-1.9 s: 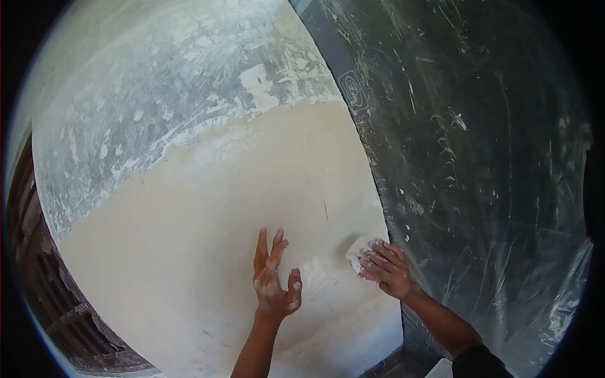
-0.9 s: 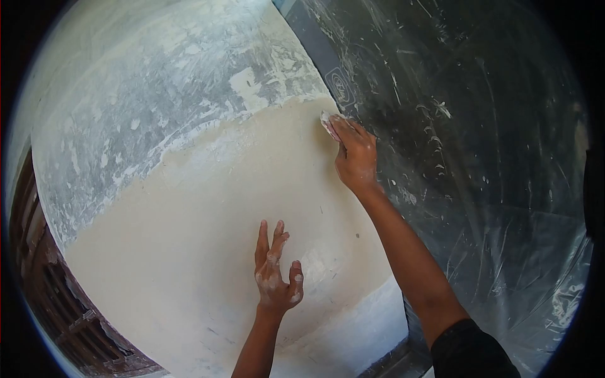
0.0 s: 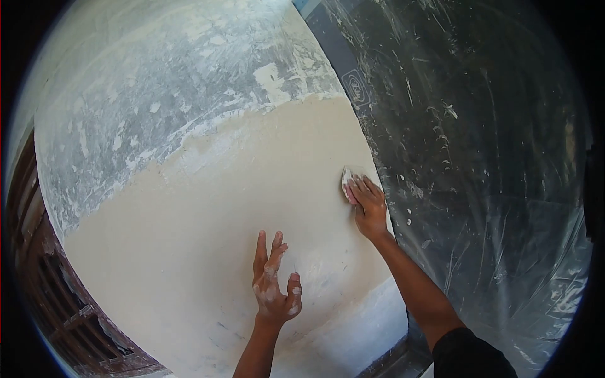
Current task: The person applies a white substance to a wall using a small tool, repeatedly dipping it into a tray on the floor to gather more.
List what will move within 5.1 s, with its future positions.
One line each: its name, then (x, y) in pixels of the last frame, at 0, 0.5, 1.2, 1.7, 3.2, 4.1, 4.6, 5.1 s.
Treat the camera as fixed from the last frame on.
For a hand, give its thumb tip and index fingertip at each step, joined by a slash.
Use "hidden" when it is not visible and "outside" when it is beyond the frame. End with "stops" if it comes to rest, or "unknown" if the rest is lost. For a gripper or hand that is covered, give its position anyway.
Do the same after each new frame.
small plaster-covered scraper: (350, 185) (367, 167) (355, 149) (374, 187) (378, 203) (347, 307) (319, 121) (341, 292)
left hand: (297, 274)/(284, 245) (332, 263)/(321, 236) (336, 259)/(325, 233) (323, 253)/(315, 230) (330, 260)/(323, 238) (326, 267)/(321, 243) (306, 264)/(294, 240) (299, 264)/(290, 240)
right hand: (360, 202)/(350, 182) (377, 185)/(368, 167) (365, 173)/(356, 151) (384, 204)/(377, 186) (387, 224)/(378, 207) (355, 317)/(347, 309) (336, 135)/(321, 115) (361, 299)/(344, 295)

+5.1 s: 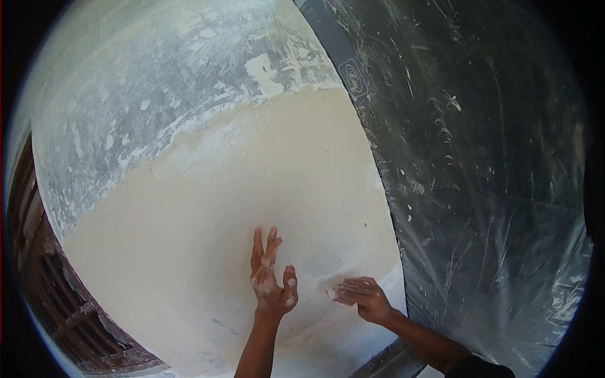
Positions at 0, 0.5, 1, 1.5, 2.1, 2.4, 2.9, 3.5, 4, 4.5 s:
small plaster-covered scraper: (337, 290) (318, 252) (340, 147) (363, 319) (365, 274) (358, 269) (342, 311) (358, 181) (400, 361) outside
left hand: (289, 263)/(280, 239) (284, 269)/(276, 246) (297, 266)/(290, 244) (307, 264)/(300, 243) (312, 277)/(303, 257) (314, 270)/(305, 250) (310, 277)/(303, 257) (322, 283)/(314, 265) (383, 377)/(370, 356) outside
right hand: (357, 297)/(340, 293) (336, 264)/(318, 253) (357, 162)/(346, 142) (375, 324)/(361, 319) (374, 286)/(364, 273) (376, 276)/(365, 270) (356, 323)/(343, 316) (371, 200)/(360, 180) (403, 366)/(402, 359) outside

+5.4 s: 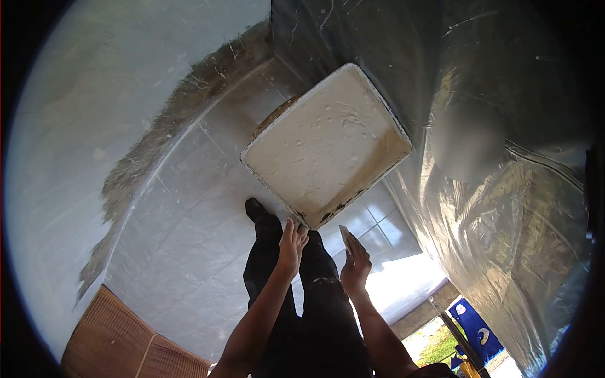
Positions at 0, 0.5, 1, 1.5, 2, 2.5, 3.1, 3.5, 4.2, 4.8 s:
small plaster-covered scraper: (347, 240) (370, 191) (340, 201) (325, 215) (321, 220) (321, 227) (317, 213) (325, 206) (333, 217) (332, 310)
left hand: (286, 219)/(300, 218) (288, 220)/(302, 217) (292, 221)/(309, 219) (291, 220)/(310, 218) (288, 220)/(310, 219) (288, 219)/(310, 219) (284, 222)/(307, 218) (283, 223)/(306, 218) (271, 231)/(284, 226) (135, 330)/(161, 271)
right hand: (347, 251)/(348, 238) (380, 196)/(377, 188) (350, 196)/(347, 196) (344, 215)/(332, 215) (338, 222)/(324, 221) (333, 231)/(320, 232) (325, 206)/(317, 208) (334, 203)/(330, 203) (341, 210)/(330, 202) (370, 328)/(340, 267)

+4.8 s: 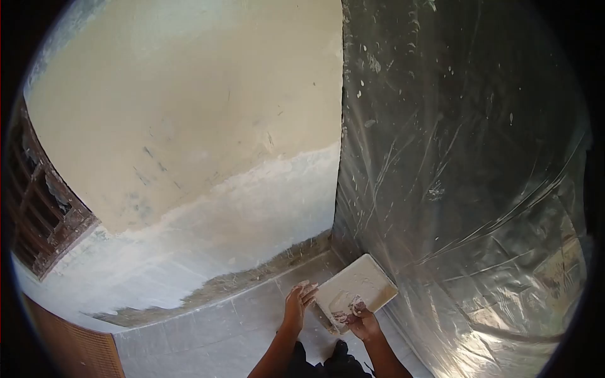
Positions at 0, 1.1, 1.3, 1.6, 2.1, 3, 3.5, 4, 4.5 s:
small plaster-covered scraper: (345, 310) (342, 66) (343, 23) (322, 73) (326, 55) (331, 14) (341, 32) (323, 47) (335, 51)
left hand: (299, 286)/(308, 281) (252, 122)/(256, 96) (265, 95)/(270, 72) (277, 85)/(283, 67) (288, 81)/(294, 60) (295, 83)/(300, 62) (290, 83)/(295, 63) (284, 86)/(289, 66) (282, 85)/(289, 67)
right hand: (357, 313)/(348, 298) (346, 76)/(345, 62) (346, 33)/(342, 19) (326, 84)/(322, 68) (325, 73)/(328, 51) (332, 34)/(334, 13) (338, 49)/(344, 28) (322, 62)/(327, 44) (322, 73)/(336, 54)

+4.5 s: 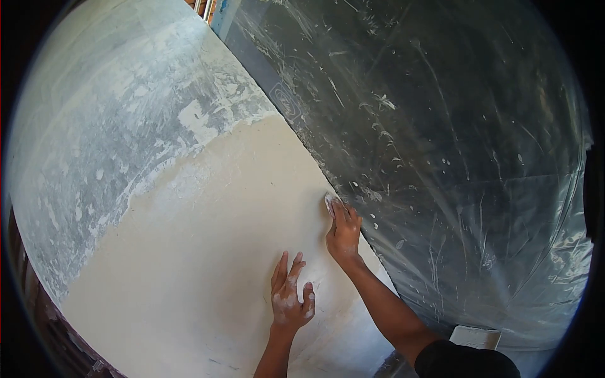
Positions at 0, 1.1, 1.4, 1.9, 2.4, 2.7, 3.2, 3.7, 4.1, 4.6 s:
small plaster-covered scraper: (330, 203) (315, 188) (309, 246) (331, 317) (307, 232) (333, 266) (348, 310) (320, 246) (330, 211) (356, 294)
right hand: (332, 231)/(333, 207) (323, 208)/(317, 183) (323, 259)/(311, 247) (349, 326)/(332, 323) (322, 245)/(306, 233) (349, 279)/(333, 271) (358, 318)/(347, 310) (332, 258)/(317, 243) (345, 225)/(332, 207) (365, 307)/(355, 294)

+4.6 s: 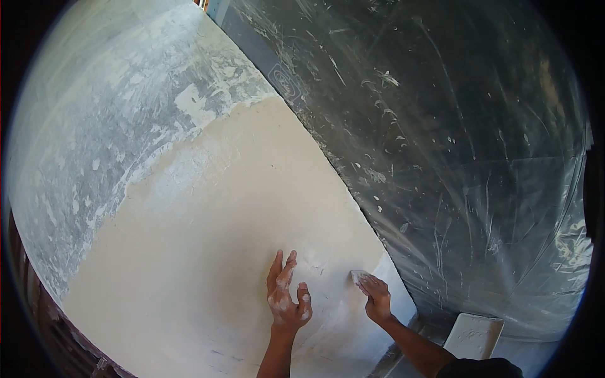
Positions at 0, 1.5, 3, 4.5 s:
small plaster-covered scraper: (360, 280) (357, 258) (347, 209) outside
left hand: (301, 281)/(292, 260) (307, 286)/(299, 266) (311, 292)/(306, 271) outside
right hand: (369, 293)/(359, 280) (372, 272)/(362, 258) (355, 228)/(349, 206) outside

